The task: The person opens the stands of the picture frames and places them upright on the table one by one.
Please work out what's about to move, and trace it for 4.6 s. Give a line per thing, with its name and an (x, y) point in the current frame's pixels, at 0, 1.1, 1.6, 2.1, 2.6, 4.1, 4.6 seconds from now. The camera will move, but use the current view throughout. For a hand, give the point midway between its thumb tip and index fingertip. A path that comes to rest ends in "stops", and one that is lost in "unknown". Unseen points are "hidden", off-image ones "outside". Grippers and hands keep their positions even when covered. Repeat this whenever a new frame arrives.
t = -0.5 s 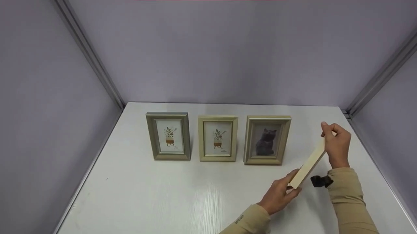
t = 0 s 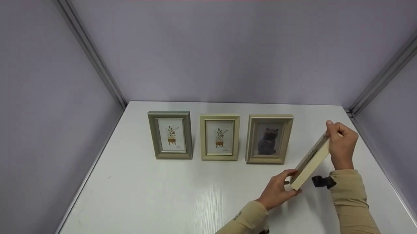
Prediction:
cream picture frame with pink photo: (311, 161) (316, 165) (313, 168) (318, 169) (319, 167) (329, 161) (332, 161)
left hand: (299, 180) (294, 177) (280, 168) (284, 173) (283, 180) (289, 186) (286, 186)
right hand: (328, 130) (336, 138) (324, 145) (328, 145) (325, 144) (311, 144) (309, 144)

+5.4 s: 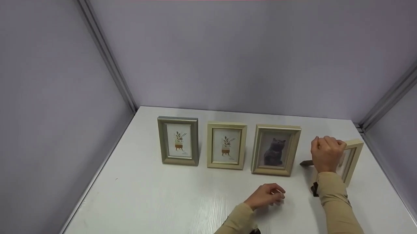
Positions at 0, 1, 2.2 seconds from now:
right hand: (318, 141) (344, 143) (350, 165)

